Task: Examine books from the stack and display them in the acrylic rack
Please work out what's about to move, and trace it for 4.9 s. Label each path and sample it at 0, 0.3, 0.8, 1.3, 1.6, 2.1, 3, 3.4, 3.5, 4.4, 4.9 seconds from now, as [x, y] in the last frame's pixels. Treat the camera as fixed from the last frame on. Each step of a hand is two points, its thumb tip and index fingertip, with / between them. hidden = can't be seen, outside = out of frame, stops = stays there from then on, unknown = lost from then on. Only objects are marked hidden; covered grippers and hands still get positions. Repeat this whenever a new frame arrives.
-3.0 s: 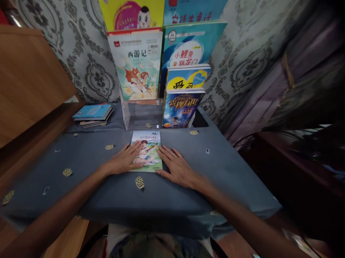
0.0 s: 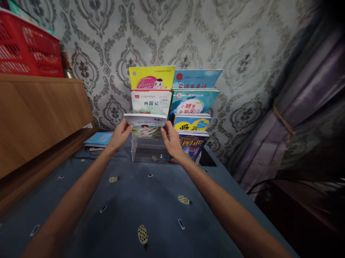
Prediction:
left hand: [134, 124]/[135, 122] [133, 127]/[134, 127] [133, 127]/[133, 130] [133, 123]/[134, 127] [133, 122]/[133, 125] [133, 114]/[134, 121] [133, 119]/[133, 123] [133, 120]/[133, 124] [132, 120]/[132, 125] [116, 148]/[111, 142] [111, 156]/[110, 150]
right hand: [162, 129]/[157, 125] [159, 131]/[157, 126] [157, 138]/[161, 126] [157, 138]/[161, 128] [157, 139]/[161, 127] [161, 129]/[162, 119] [159, 136]/[162, 121] [158, 139]/[161, 123] [158, 139]/[161, 124] [155, 186]/[150, 175] [155, 186]/[149, 179]

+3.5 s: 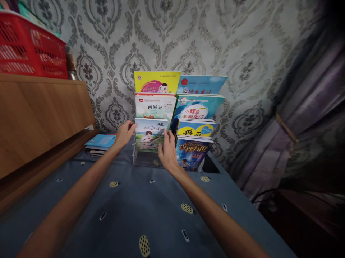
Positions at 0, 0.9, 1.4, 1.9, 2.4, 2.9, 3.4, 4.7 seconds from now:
book with girl on cover and blue back: [101, 141] [104, 141] [104, 145] [106, 161] [131, 191] [145, 203] [143, 202] [142, 211]
left hand: [135, 124]/[135, 128] [118, 151]/[112, 145] [111, 159]/[111, 152] [105, 175]/[110, 169] [143, 211]/[150, 200] [140, 197]/[143, 187] [125, 185]/[129, 176] [129, 192]/[132, 183]
right hand: [161, 144]/[164, 128] [157, 192]/[152, 180] [156, 192]/[151, 184] [157, 193]/[151, 185] [160, 186]/[155, 181] [156, 194]/[151, 185] [163, 195]/[163, 183] [161, 214]/[158, 217]

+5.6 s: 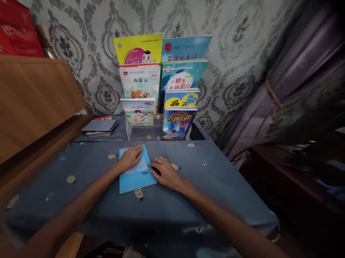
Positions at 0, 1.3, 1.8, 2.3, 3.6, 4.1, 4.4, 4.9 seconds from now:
left hand: [139, 154]/[145, 149] [140, 154]/[145, 151] [140, 154]/[144, 151] [140, 154]/[145, 150] [139, 152]/[141, 151] [148, 158]/[144, 156] [146, 154]/[142, 157] [144, 152]/[143, 158]
right hand: [149, 170]/[146, 167] [131, 236]/[120, 235] unknown

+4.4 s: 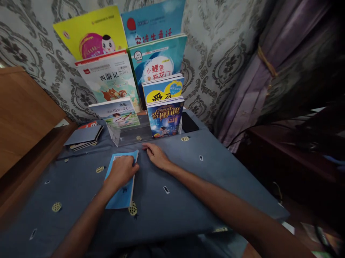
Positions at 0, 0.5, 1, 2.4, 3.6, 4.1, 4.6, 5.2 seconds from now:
book with girl on cover and blue back: [121, 179] [121, 179] [122, 181] [127, 167] stops
left hand: [135, 163]/[132, 166] [131, 161]/[132, 167] [136, 190]/[137, 170] [135, 185]/[138, 183] [137, 182]/[145, 175] [134, 195]/[135, 187] [139, 184]/[140, 185] [142, 186]/[142, 184]
right hand: [147, 150]/[140, 146] [147, 152]/[139, 146] [140, 159]/[134, 156] [144, 171]/[137, 171] [153, 193]/[142, 189] [149, 181]/[139, 178] [143, 165]/[136, 166] [145, 181]/[141, 181]

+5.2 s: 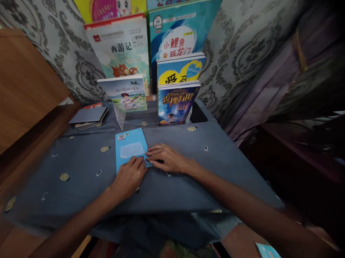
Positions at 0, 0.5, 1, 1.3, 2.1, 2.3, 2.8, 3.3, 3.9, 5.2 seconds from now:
book with girl on cover and blue back: [133, 149] [131, 150] [133, 151] [134, 159] [133, 200] [125, 197] [132, 144] [138, 153] [132, 153] [125, 152]
left hand: [146, 167]/[146, 165] [126, 183]/[131, 172] [129, 146]/[129, 137] [129, 153]/[130, 142] [128, 187]/[134, 170] [119, 179]/[130, 171] [118, 146]/[119, 139] [123, 148]/[126, 143] [143, 137]/[148, 137] [143, 144]/[143, 142]
right hand: [149, 162]/[145, 163] [150, 167]/[144, 163] [136, 142]/[134, 134] [137, 148]/[134, 139] [154, 217]/[142, 206] [143, 211]/[138, 200] [143, 128]/[148, 132] [151, 142]/[148, 140] [148, 143]/[145, 146] [147, 141]/[143, 137]

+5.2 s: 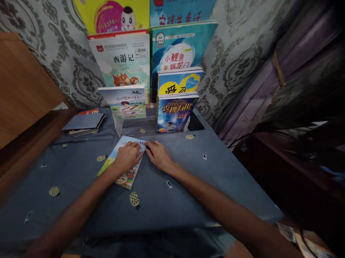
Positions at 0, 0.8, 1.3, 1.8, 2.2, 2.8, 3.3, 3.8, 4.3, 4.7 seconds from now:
book with girl on cover and blue back: [123, 161] [124, 160] [128, 159] [128, 159] [128, 160] [128, 161] [130, 161] [127, 151] [123, 96] [125, 103]
left hand: [142, 152]/[141, 151] [134, 185]/[137, 174] [143, 181]/[143, 174] [134, 180]/[142, 175] [140, 180]/[143, 174] [120, 176]/[125, 170] [116, 148]/[116, 144] [113, 141]/[119, 139] [104, 91]/[107, 91] [108, 101]/[109, 100]
right hand: [146, 149]/[142, 146] [136, 158]/[134, 150] [139, 160]/[133, 155] [143, 166]/[135, 161] [143, 169]/[135, 163] [138, 187]/[134, 160] [134, 161]/[137, 147] [139, 143]/[138, 140] [142, 93]/[142, 96] [141, 101]/[140, 101]

